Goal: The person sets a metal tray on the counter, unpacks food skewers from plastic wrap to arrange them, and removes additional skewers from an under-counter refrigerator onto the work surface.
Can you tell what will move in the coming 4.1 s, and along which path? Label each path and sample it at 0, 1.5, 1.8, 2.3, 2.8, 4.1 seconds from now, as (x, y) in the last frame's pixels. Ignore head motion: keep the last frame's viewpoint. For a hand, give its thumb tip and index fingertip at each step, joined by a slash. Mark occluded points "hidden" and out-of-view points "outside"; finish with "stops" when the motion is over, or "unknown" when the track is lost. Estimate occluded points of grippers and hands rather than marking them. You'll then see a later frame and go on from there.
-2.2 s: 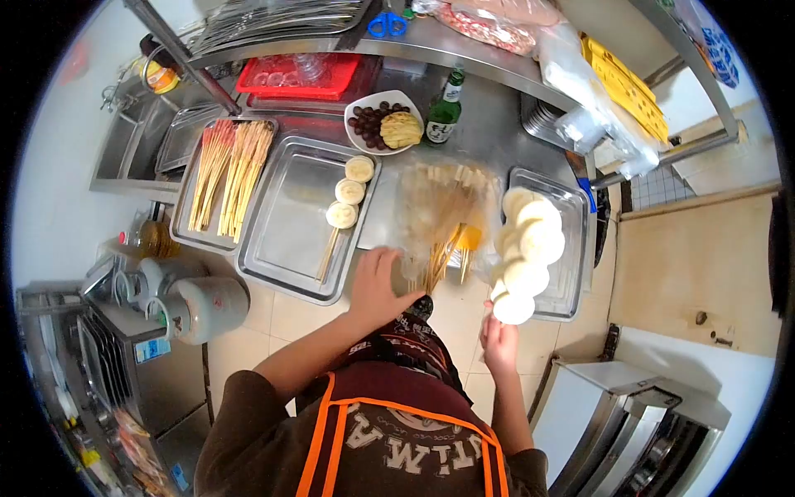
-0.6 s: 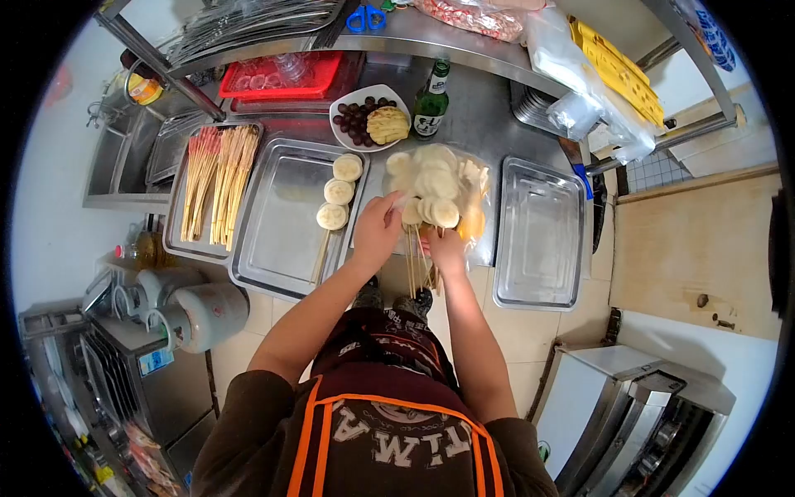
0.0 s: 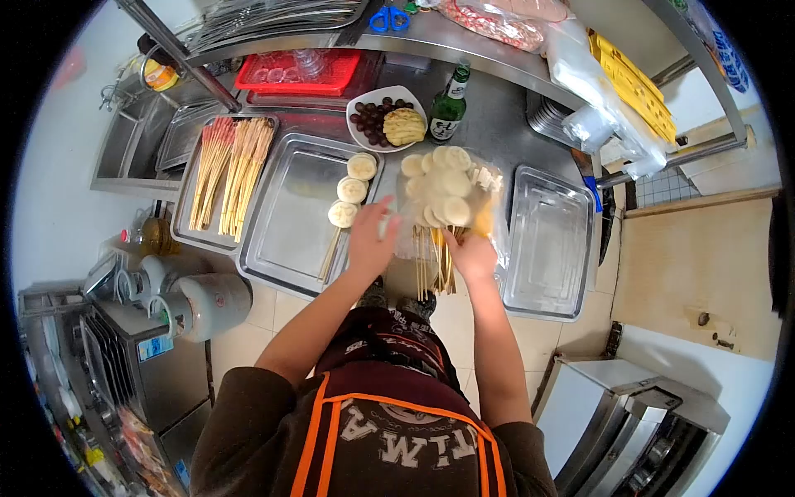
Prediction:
large bunch of white bun skewers: (439, 189) (455, 196) stops
small bunch of white bun skewers: (352, 191) (456, 267) (476, 219) (484, 224) (477, 210) (502, 206)
clear plastic bag for white bun skewers: (450, 199) (464, 205) (467, 209) (469, 208) (470, 204) (476, 202)
left hand: (395, 224)/(389, 202) (414, 324)/(419, 311) (447, 287)/(450, 258) (456, 291)/(462, 259) (463, 273)/(466, 243) (474, 254)/(480, 231)
right hand: (445, 233)/(462, 248) (517, 226)/(518, 223) (515, 229)/(514, 226) (513, 228)/(511, 223) (510, 231)/(508, 226) (485, 250)/(477, 235)

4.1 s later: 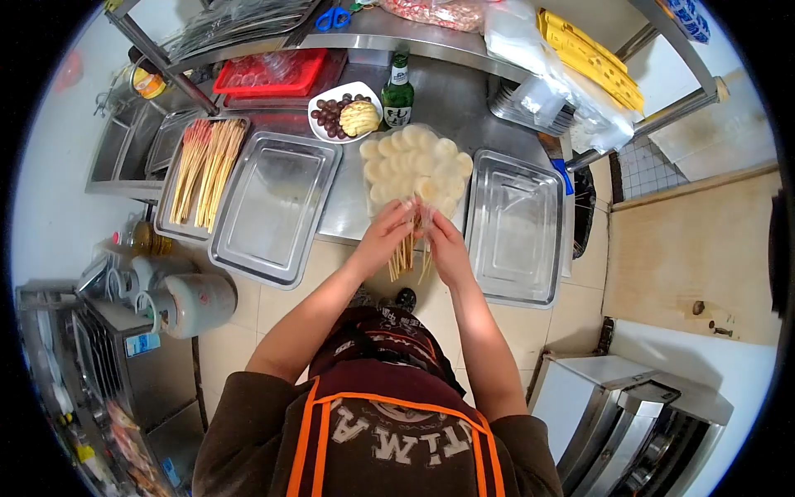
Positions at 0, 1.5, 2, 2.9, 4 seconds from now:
left hand: (410, 225)/(418, 204) (382, 222)/(378, 220) (377, 231)/(379, 225) (404, 213)/(407, 195) (361, 225)/(354, 213)
right hand: (428, 225)/(420, 211) (416, 224)/(418, 218) (437, 205)/(436, 207) (408, 227)/(407, 224) (430, 249)/(436, 249)

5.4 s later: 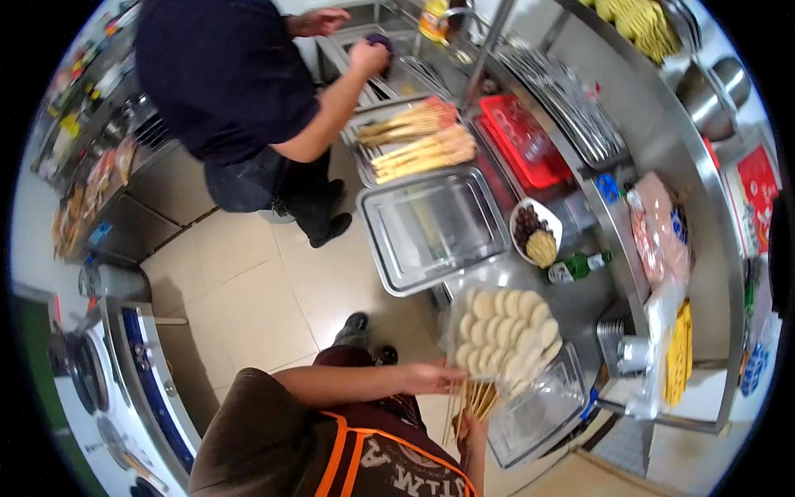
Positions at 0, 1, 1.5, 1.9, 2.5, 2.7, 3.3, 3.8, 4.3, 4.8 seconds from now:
clear plastic bag for white bun skewers: (503, 338) (115, 263) (114, 206) (134, 196) (140, 201) (142, 209) (137, 239) (145, 244) (129, 236) (126, 231)
left hand: (463, 371)/(471, 370) (119, 296)/(131, 289) (103, 246)/(113, 243) (134, 213)/(140, 207) (130, 214)/(133, 210) (125, 269)/(125, 262) (118, 306)/(116, 295) (128, 307)/(125, 313) (126, 310)/(124, 314) (123, 314)/(120, 316)
right hand: (468, 413)/(470, 409) (142, 291)/(143, 293) (118, 219)/(121, 218) (117, 217)/(124, 217) (125, 220)/(130, 221) (126, 216)/(132, 216) (135, 236)/(140, 236) (156, 238)/(158, 239) (144, 237)/(145, 238) (135, 234)/(136, 235)

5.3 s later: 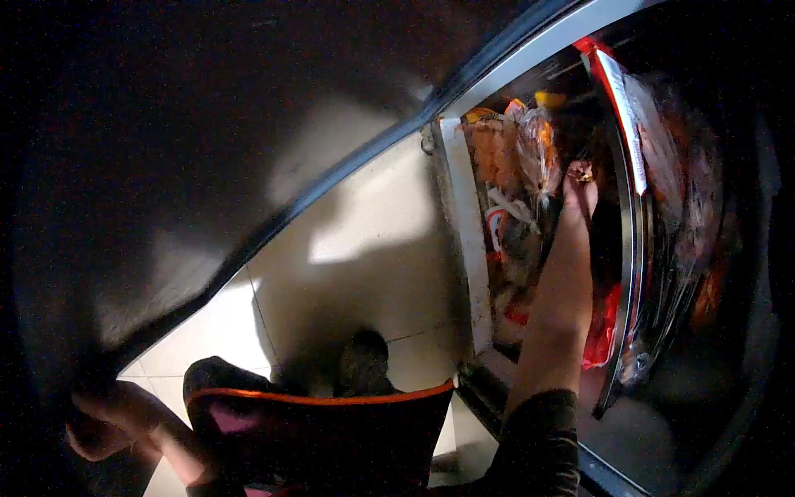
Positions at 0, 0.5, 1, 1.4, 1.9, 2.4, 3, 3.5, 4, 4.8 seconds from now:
left hand: (78, 377)/(73, 416) (79, 385)/(71, 409) (78, 383)/(66, 390) (73, 370)/(64, 388) (111, 407)/(106, 415) (105, 414)/(98, 418) (109, 430)/(101, 437) (115, 426)/(110, 434) (106, 404)/(106, 420) (102, 393)/(98, 404)
right hand: (592, 169)/(587, 167) (591, 179)/(585, 172) (603, 179)/(597, 174) (581, 185)/(574, 184) unknown

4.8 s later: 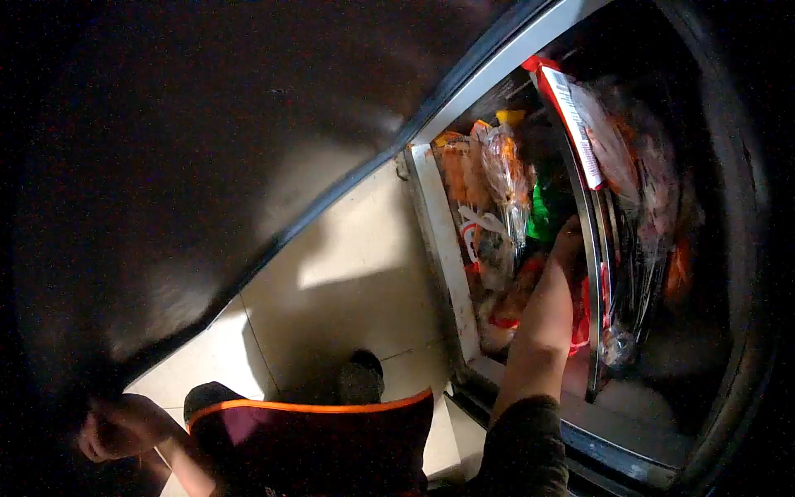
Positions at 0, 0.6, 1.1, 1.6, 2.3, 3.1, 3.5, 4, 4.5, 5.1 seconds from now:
bag of orange meat skewers with yellow sticks: hidden hidden hidden hidden hidden hidden hidden (490, 277) (571, 252) hidden
left hand: (94, 406)/(89, 416) (91, 393)/(89, 401) (92, 390)/(85, 396) (96, 387)/(89, 382) (99, 405)/(108, 403) (104, 411)/(111, 413) (104, 414)/(112, 416) (110, 404)/(120, 405) (106, 386)/(123, 392) (107, 388)/(113, 383)

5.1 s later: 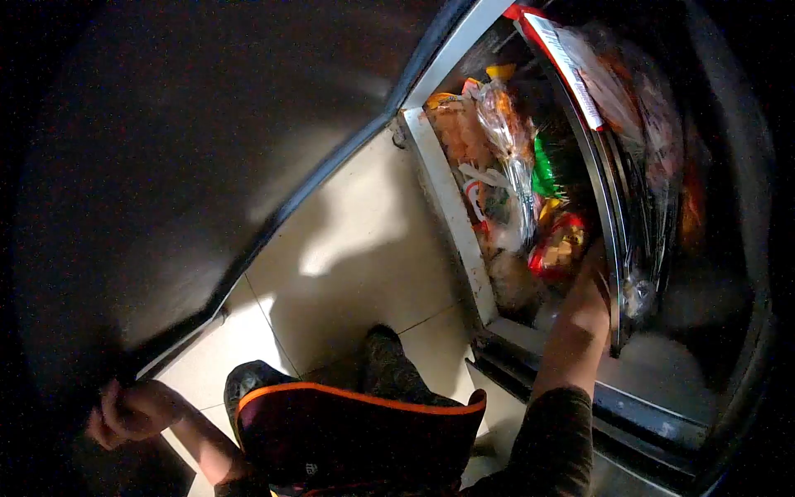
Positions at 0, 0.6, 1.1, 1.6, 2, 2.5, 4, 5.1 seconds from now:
left hand: (107, 389)/(111, 382) (105, 383)/(109, 379) (107, 389)/(114, 383) (104, 399)/(111, 398) (101, 406)/(107, 407) (110, 412)/(113, 414) (111, 365)/(110, 369) (121, 407)/(127, 404)
right hand: (592, 227)/(589, 225) (586, 224)/(586, 221) (575, 246)/(581, 235) unknown

